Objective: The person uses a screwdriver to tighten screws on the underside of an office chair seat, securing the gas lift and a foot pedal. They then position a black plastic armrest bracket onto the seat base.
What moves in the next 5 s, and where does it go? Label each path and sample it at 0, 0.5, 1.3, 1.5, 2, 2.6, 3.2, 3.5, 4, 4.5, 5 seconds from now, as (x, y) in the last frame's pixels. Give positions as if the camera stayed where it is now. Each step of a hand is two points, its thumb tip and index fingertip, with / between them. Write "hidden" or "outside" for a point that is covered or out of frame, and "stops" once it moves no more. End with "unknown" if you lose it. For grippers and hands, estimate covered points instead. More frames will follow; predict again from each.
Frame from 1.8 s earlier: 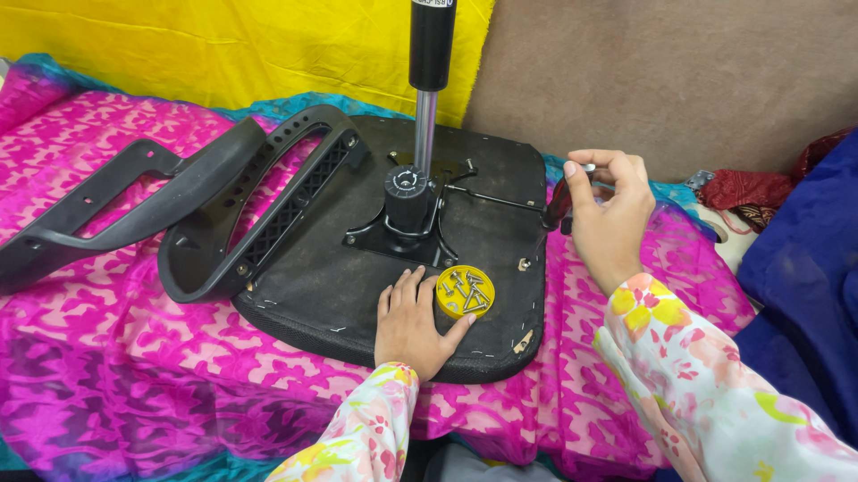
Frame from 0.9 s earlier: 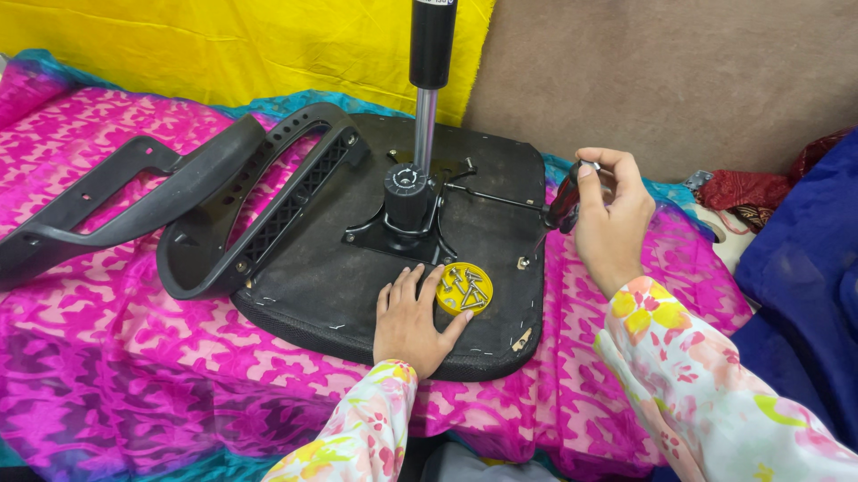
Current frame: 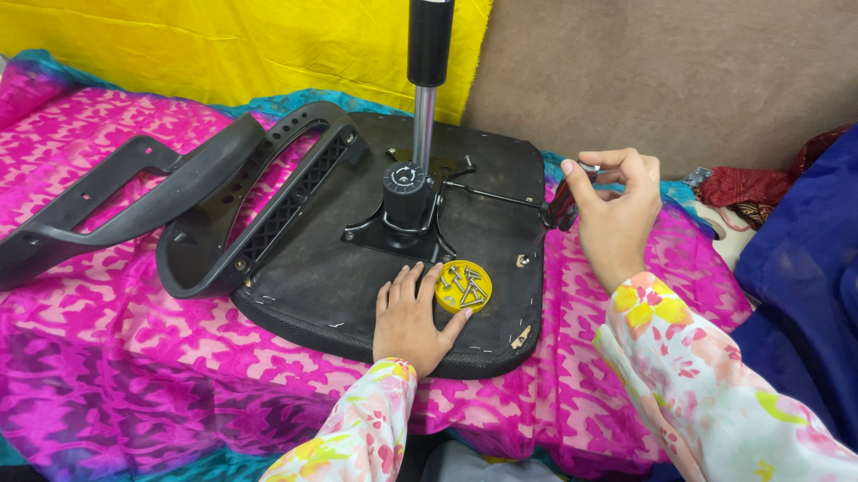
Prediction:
right hand: (568, 164)/(588, 155) (580, 164)/(581, 152) (560, 167)/(573, 162) (564, 164)/(571, 158) (566, 164)/(571, 153) (571, 162)/(576, 153) (572, 163)/(573, 155) (559, 166)/(569, 161) (555, 167)/(565, 157) (549, 165)/(560, 158) (564, 162)/(568, 158)

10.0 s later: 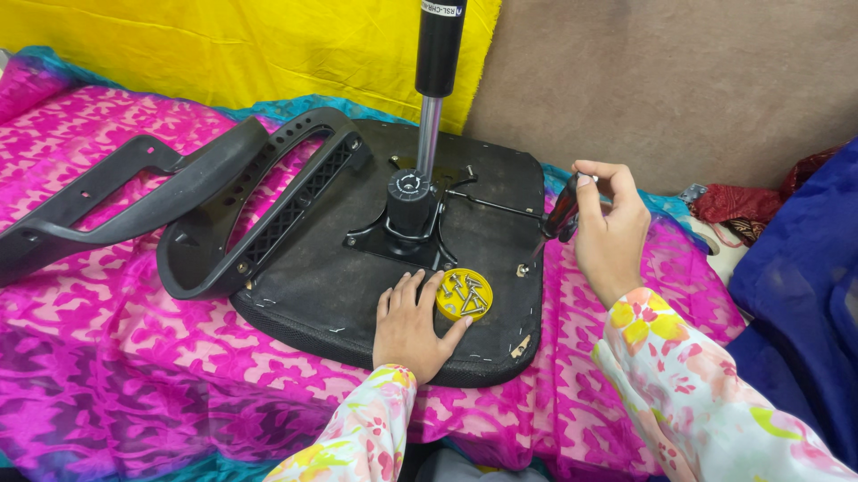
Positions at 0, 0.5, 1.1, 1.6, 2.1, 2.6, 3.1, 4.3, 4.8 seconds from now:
screwdriver with dark red and black handle: (560, 210) (560, 209) (558, 209) (558, 208) (545, 216) (542, 220) (543, 214) (555, 204) (553, 209)
right hand: (584, 174)/(582, 168) (582, 173)/(584, 166) (577, 176)/(580, 165) (574, 173)/(580, 164) (547, 187)/(557, 172) (538, 190)/(550, 177) (541, 192)/(551, 169) (565, 180)/(568, 153) (560, 187)/(565, 145)

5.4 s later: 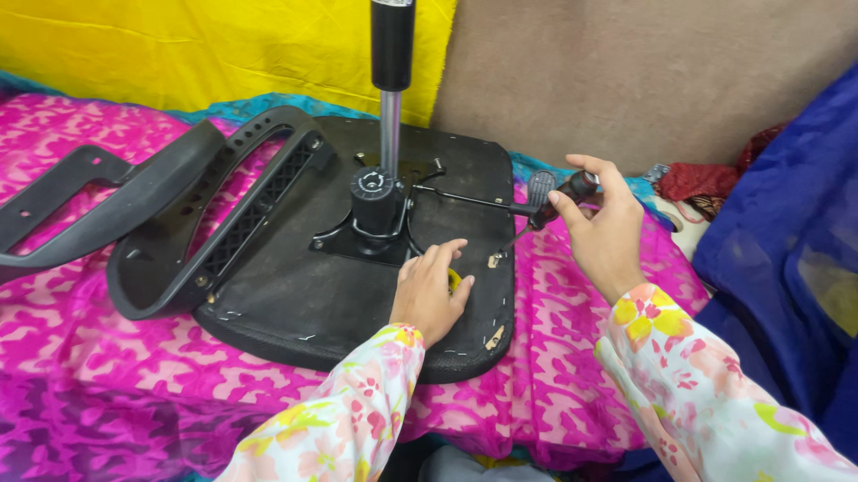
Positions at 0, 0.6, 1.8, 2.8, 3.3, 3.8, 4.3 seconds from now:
screwdriver with dark red and black handle: (550, 209) (600, 288) (600, 315) (562, 291) (538, 299) (542, 203) (554, 140)
round yellow lid holding screws: (454, 281) (454, 281) (454, 281) (454, 281) (440, 289) (457, 266) (469, 254)
silver screw: (497, 256) (497, 256) hidden (439, 282) hidden hidden hidden
left hand: (468, 282)/(461, 242) (502, 288)/(501, 248) (525, 283)/(523, 281) (447, 285)/(440, 280) (461, 315)/(414, 252) (475, 293)/(433, 237) (484, 281)/(451, 226)
right hand: (557, 198)/(574, 162) (641, 296)/(632, 300) (623, 323)/(607, 312) (579, 297)/(554, 288) (554, 301)/(533, 295) (545, 202)/(564, 185) (555, 135)/(580, 113)

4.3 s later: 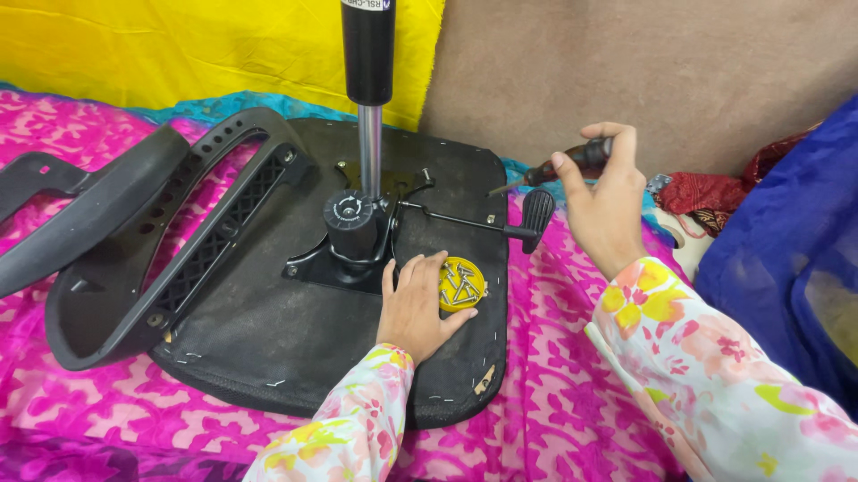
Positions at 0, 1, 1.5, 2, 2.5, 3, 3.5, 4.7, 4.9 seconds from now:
screwdriver with dark red and black handle: (556, 166) (543, 179) (534, 177) (522, 168) (523, 177) (523, 180) (522, 183) (514, 179) (515, 186)
right hand: (557, 160)/(586, 137) (541, 166)/(564, 145) (529, 170)/(549, 149) (518, 163)/(522, 134) (522, 163)/(521, 135) (524, 174)/(526, 157) (521, 171)/(527, 156) (513, 177)/(513, 153) (511, 163)/(529, 151)

